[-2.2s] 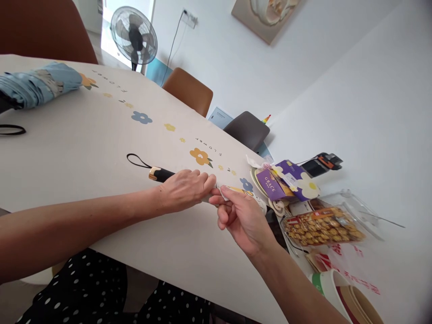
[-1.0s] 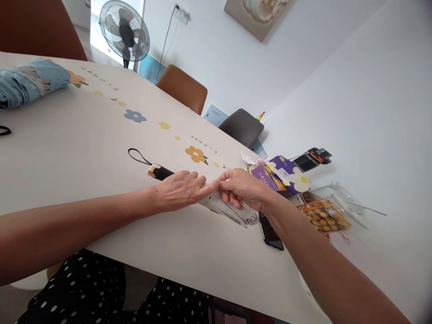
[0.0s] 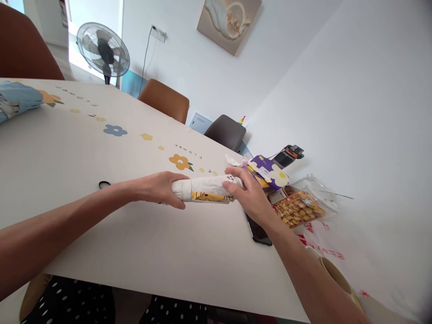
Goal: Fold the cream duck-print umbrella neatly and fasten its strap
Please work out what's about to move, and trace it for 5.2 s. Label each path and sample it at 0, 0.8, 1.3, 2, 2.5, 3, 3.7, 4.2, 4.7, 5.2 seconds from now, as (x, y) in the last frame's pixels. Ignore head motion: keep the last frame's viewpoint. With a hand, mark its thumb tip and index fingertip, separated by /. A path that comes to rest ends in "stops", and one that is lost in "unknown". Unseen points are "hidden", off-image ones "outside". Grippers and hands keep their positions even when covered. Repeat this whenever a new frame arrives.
cream duck-print folding umbrella: (194, 190) (195, 177) (171, 162) (178, 172) (173, 171) (169, 168) (168, 167) (175, 172) (174, 173) (184, 181)
left hand: (181, 204)/(192, 187) (190, 193)/(193, 186) (175, 158)/(177, 170) (175, 156)/(185, 165) (173, 155)/(179, 165) (167, 157)/(175, 161) (171, 157)/(172, 162) (181, 169)/(182, 172) (185, 179)/(183, 177) (184, 194)/(180, 183)
right hand: (226, 181)/(226, 171) (226, 168)/(222, 172) (164, 188)/(161, 193) (179, 202)/(174, 200) (175, 202)/(172, 199) (177, 191)/(168, 192) (173, 194)/(172, 197) (166, 200)/(168, 203) (191, 179)/(189, 177) (188, 175)/(181, 176)

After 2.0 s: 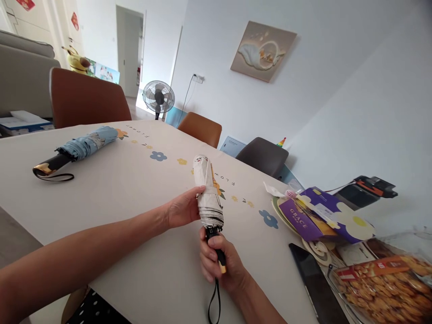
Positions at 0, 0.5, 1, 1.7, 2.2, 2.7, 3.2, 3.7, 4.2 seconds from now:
cream duck-print folding umbrella: (209, 203) (203, 202) (200, 197) (198, 196) (205, 202) (204, 203) (215, 213) (211, 209) (208, 207)
left hand: (207, 186)/(217, 196) (205, 185)/(210, 195) (198, 186)/(206, 190) (202, 186)/(203, 191) (212, 200)/(213, 203) (216, 212)/(214, 209) (214, 230)/(210, 215) (215, 222)/(209, 212) (214, 219)/(207, 207)
right hand: (208, 239)/(203, 236) (204, 239)/(201, 234) (207, 225)/(197, 224) (203, 229)/(201, 231) (194, 233)/(196, 237) (222, 212)/(220, 209) (220, 207)/(211, 207) (216, 211)/(215, 214) (218, 212)/(219, 216)

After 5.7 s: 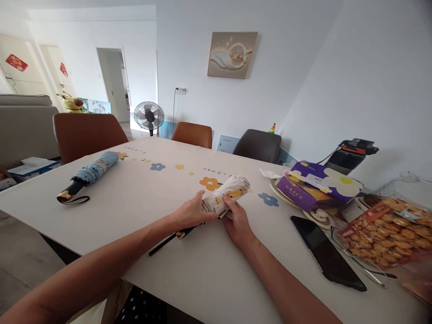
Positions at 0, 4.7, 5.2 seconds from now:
right hand: (225, 197)/(222, 193) (210, 209)/(210, 206) (221, 204)/(222, 203)

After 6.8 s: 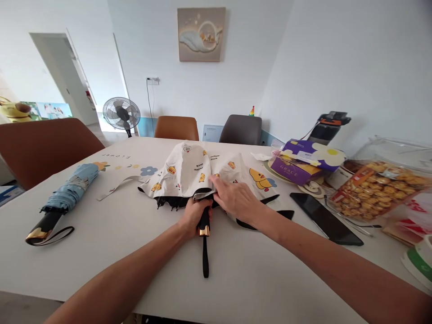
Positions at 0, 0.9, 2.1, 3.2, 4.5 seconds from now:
cream duck-print folding umbrella: (199, 176) (206, 180) (202, 181) (212, 187) (198, 179)
left hand: (213, 202)/(210, 204) (211, 194)/(212, 203) (207, 191)/(215, 208) (219, 215)/(216, 218) (203, 195)/(201, 198)
right hand: (218, 191)/(212, 182) (233, 189)/(224, 191) (222, 194)/(210, 188) (220, 165)/(207, 160) (249, 188)/(251, 186)

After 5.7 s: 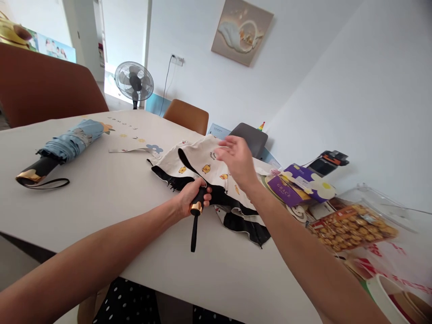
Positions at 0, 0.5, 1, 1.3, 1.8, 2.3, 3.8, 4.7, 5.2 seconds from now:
cream duck-print folding umbrella: (206, 171) (204, 168) (204, 168) (201, 168) (202, 171) (205, 171) (221, 173) (203, 175) (201, 174)
left hand: (208, 186)/(207, 186) (208, 185)/(207, 186) (208, 184)/(207, 187) (208, 184)/(207, 187) (214, 179)/(212, 189) (213, 182)/(211, 191) (215, 204)/(212, 201) unknown
right hand: (218, 150)/(223, 141) (226, 182)/(219, 179) (223, 171)/(217, 165) (213, 180)/(207, 173) (212, 193)/(204, 184) (227, 191)/(223, 192) (212, 176)/(210, 173) (229, 202)/(223, 197) (209, 185)/(201, 185)

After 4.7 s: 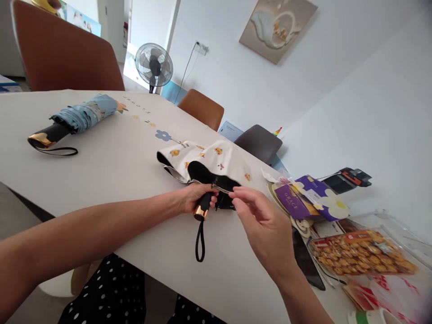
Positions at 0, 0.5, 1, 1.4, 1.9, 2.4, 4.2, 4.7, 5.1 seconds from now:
cream duck-print folding umbrella: (213, 168) (210, 168) (218, 172) (222, 172) (222, 176) stops
right hand: (237, 201)/(231, 195) (217, 180)/(208, 179) (232, 189)/(222, 189) (231, 190)/(221, 187) (241, 203)/(245, 199) (263, 191)/(265, 193) (233, 155)/(226, 162) (229, 176)/(221, 173) (231, 182)/(223, 174)

